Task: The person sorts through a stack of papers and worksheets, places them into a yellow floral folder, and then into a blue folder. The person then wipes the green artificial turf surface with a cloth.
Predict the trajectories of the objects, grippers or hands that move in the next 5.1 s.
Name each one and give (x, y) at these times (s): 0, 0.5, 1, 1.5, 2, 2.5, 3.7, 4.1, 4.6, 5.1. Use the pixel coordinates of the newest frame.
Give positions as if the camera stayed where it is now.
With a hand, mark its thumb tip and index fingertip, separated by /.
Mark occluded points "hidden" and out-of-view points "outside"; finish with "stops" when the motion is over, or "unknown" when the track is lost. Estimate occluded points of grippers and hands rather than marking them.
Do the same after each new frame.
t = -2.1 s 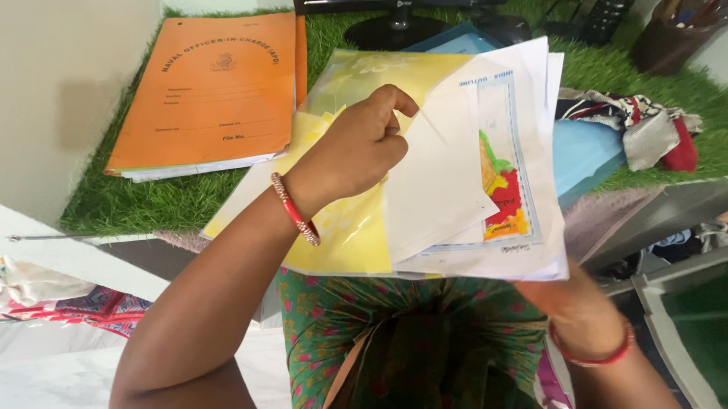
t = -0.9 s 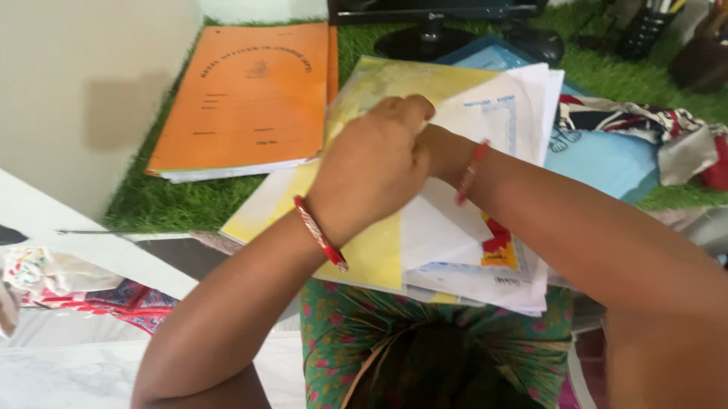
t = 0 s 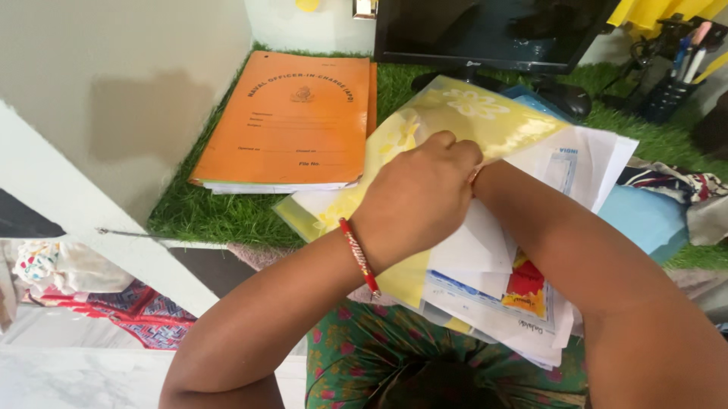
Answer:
yellow floral plastic folder: (404, 176) (424, 188) (417, 201) (411, 204) (410, 201) (412, 205) (408, 211) (409, 208) (409, 211) (412, 205)
stack of papers with India map: (529, 250) (553, 230) (557, 230) (550, 252) (531, 218) (532, 213) (529, 217) (528, 225) stops
blank white paper sheet: (472, 244) (509, 204) (543, 220) (569, 168) (617, 189) (608, 270) (595, 250) (527, 243) (515, 232) (505, 229)
left hand: (469, 175)/(467, 167) (456, 149)/(467, 132) (445, 139)/(459, 117) (435, 138)/(450, 116) (448, 145)/(457, 124) (465, 154)/(472, 134) (463, 158)/(471, 137) (463, 156)/(471, 134) (464, 161)/(475, 140) (468, 165)/(479, 144)
right hand: (419, 135)/(409, 118) (429, 137)/(426, 122) (485, 134)/(478, 128) (590, 124)/(611, 117) outside (646, 283)/(654, 289) (726, 244)/outside (495, 183)/(489, 171) (535, 275)/(504, 207) (553, 290)/(515, 252)

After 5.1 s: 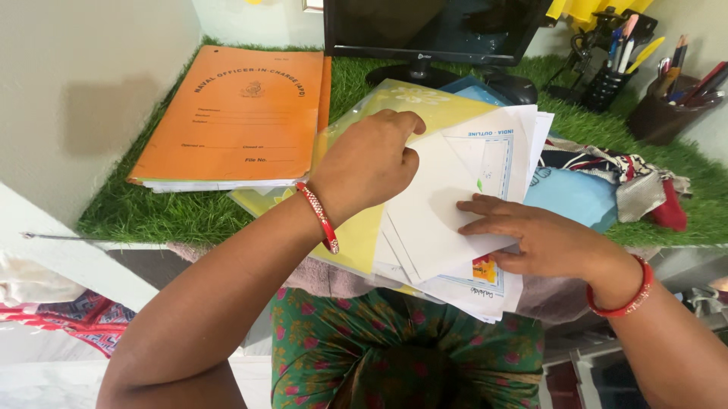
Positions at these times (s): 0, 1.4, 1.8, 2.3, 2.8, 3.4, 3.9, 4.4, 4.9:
yellow floral plastic folder: (355, 193) (355, 186) (360, 184) (380, 184) (378, 187) (375, 190) (376, 196) (370, 194) (374, 202)
stack of papers with India map: (472, 210) (467, 214) (455, 214) (449, 198) (436, 200) hidden hidden hidden hidden
left hand: (405, 151)/(415, 130) (411, 161)/(420, 141) (417, 174)/(425, 154) (425, 197)/(431, 176) (428, 197)/(434, 174) (419, 242)/(417, 216) (394, 268)/(407, 222) (353, 346)/(379, 252) (352, 301)/(385, 275)
right hand: (496, 268)/(460, 234) (529, 286)/(495, 236) (496, 265)/(453, 239) (408, 248)/(391, 235) (431, 238)/(427, 219) (438, 230)/(446, 200) (495, 202)/(469, 171) (514, 174)/(484, 150) (526, 255)/(498, 234)

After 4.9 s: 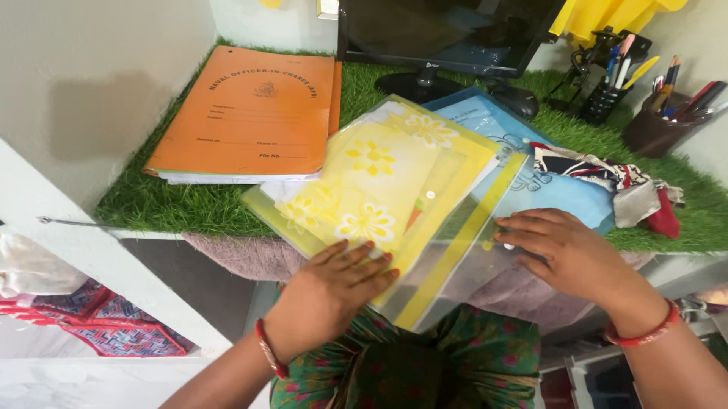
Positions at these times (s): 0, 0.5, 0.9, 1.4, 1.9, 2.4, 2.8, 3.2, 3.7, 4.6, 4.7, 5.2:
yellow floral plastic folder: (384, 202) (372, 214) (378, 213) (380, 214) (381, 213) (377, 209) (386, 212) (385, 220) (404, 229) (429, 244) (407, 233) (264, 151)
left hand: (361, 296)/(394, 271) (385, 337)/(404, 324) (387, 346)/(398, 339) (387, 350)/(395, 343) (385, 351)/(395, 342) (381, 345)/(393, 338) (375, 338)/(372, 328) (300, 291)/(293, 266) (351, 298)/(359, 274) (345, 317)/(345, 272) (330, 308)/(323, 260) (216, 208)/(209, 189)
right hand: (527, 258)/(501, 237) (485, 207)/(477, 202) (456, 206)/(450, 206) (455, 207)/(448, 207) (450, 214)/(445, 208) (446, 214)/(454, 203) (451, 213)/(440, 198) (431, 314)/(432, 266) (483, 293)/(464, 276) (532, 303)/(512, 261) (508, 304)/(497, 254) (356, 194)/(360, 150)

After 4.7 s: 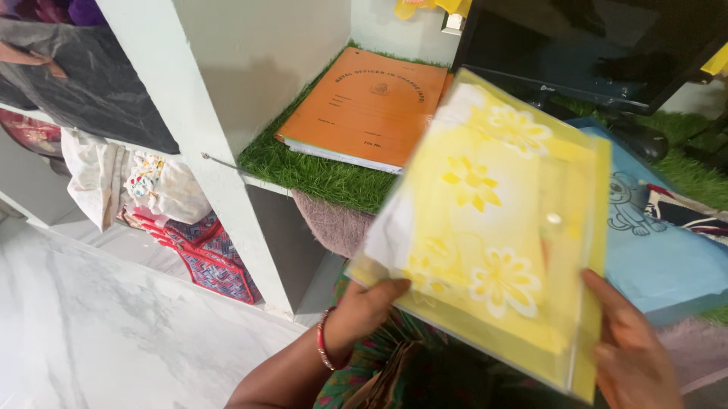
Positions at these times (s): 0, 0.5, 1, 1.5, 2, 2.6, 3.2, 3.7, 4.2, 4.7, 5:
yellow floral plastic folder: (495, 233) (381, 139) (368, 118) (368, 110) (366, 104) (360, 109) stops
translucent blue plastic folder: (643, 222) (643, 222) (643, 222) (643, 222) (643, 222) (643, 222) (605, 220) (549, 238) (543, 247) (530, 249) (530, 244)
red, white and black patterned cloth: (686, 212) (686, 212) (686, 212) (686, 212) (686, 212) (686, 212) (686, 212) outside outside stops
stack of monkey colouring worksheets: (637, 216) (637, 216) (637, 216) (637, 216) (637, 216) (637, 216) (572, 230) (521, 241) (525, 252) stops
left hand: (405, 285)/(408, 241) (327, 177)/(324, 161) (329, 172)/(275, 126) (352, 163)/(342, 137) (349, 159)/(340, 130) (456, 260)/(465, 229) (507, 263)/(501, 214) (462, 279)/(471, 236) (470, 307)/(482, 262) (468, 318)/(487, 272) (465, 318)/(484, 272)
right hand: (588, 337)/(586, 284) (450, 190)/(462, 151) (402, 191)/(435, 134) (397, 184)/(425, 137) (400, 190)/(429, 136) (606, 313)/(625, 260) (568, 323)/(559, 304) (653, 269)/(645, 241) (596, 251)/(605, 222) (584, 235)/(585, 230) (595, 230)/(594, 228)

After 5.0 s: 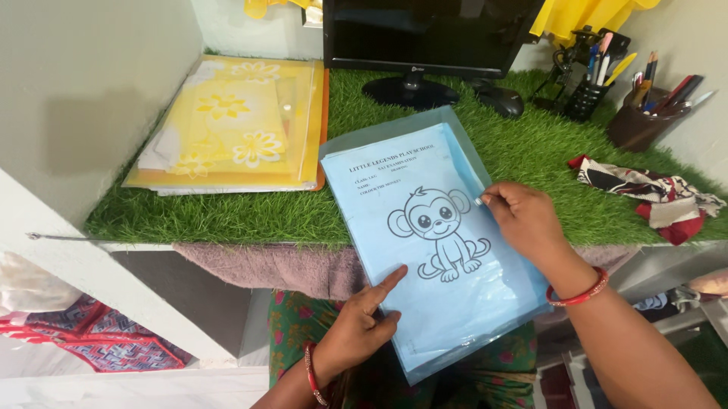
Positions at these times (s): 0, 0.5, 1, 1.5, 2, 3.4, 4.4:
translucent blue plastic folder: (432, 239) (433, 248) (428, 246) (424, 263) (425, 270) (422, 278) (420, 275)
stack of monkey colouring worksheets: (436, 236) (431, 248) (421, 251) (417, 274) (418, 278) stops
left hand: (397, 319)/(403, 268) (382, 329)/(393, 278) (369, 309)/(345, 260) (369, 310)/(341, 266) (368, 313)/(342, 272) (368, 318)/(340, 279) (367, 320)/(341, 279)
right hand: (486, 199)/(485, 196) (549, 197)/(553, 185) (511, 252)/(507, 238) (505, 286)/(503, 271) (512, 292)/(504, 274) (512, 298)/(515, 260) (517, 254)/(523, 219)

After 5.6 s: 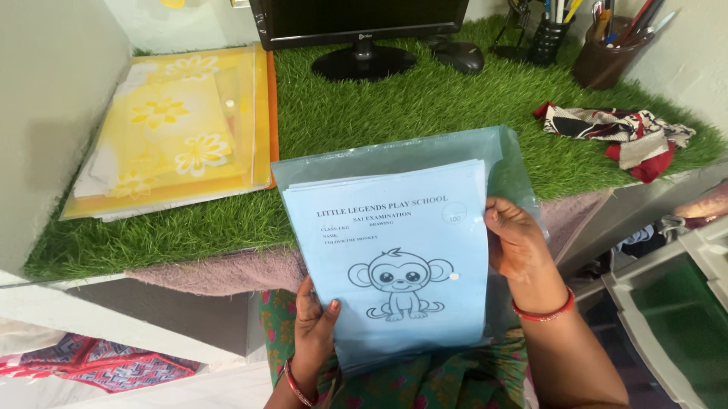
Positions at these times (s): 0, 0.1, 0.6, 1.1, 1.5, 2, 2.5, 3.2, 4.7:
translucent blue plastic folder: (396, 252) (396, 252) (394, 253) (408, 221) (386, 149) (338, 166) (303, 182) (297, 193) (301, 191)
stack of monkey colouring worksheets: (395, 267) (395, 266) (393, 270) (408, 234) (462, 145) (501, 129) (525, 130) stops
blue car drawing sheet: hidden hidden hidden hidden hidden (390, 141) (410, 145) (398, 143) (504, 132)
left hand: (337, 303)/(317, 271) (337, 304)/(317, 272) (337, 305)/(317, 275) (341, 281)/(325, 248) (309, 190)/(291, 159) (254, 169)/(234, 127) (205, 189)/(190, 155) (206, 192)/(207, 168) (211, 194)/(210, 169)
right hand: (491, 209)/(477, 206) (490, 210)/(476, 207) (482, 217)/(472, 208) (475, 264)/(472, 240) (524, 179)/(528, 160) (553, 138)/(551, 123) (573, 138)/(590, 114) (433, 211)/(410, 180) (487, 188)/(488, 155)

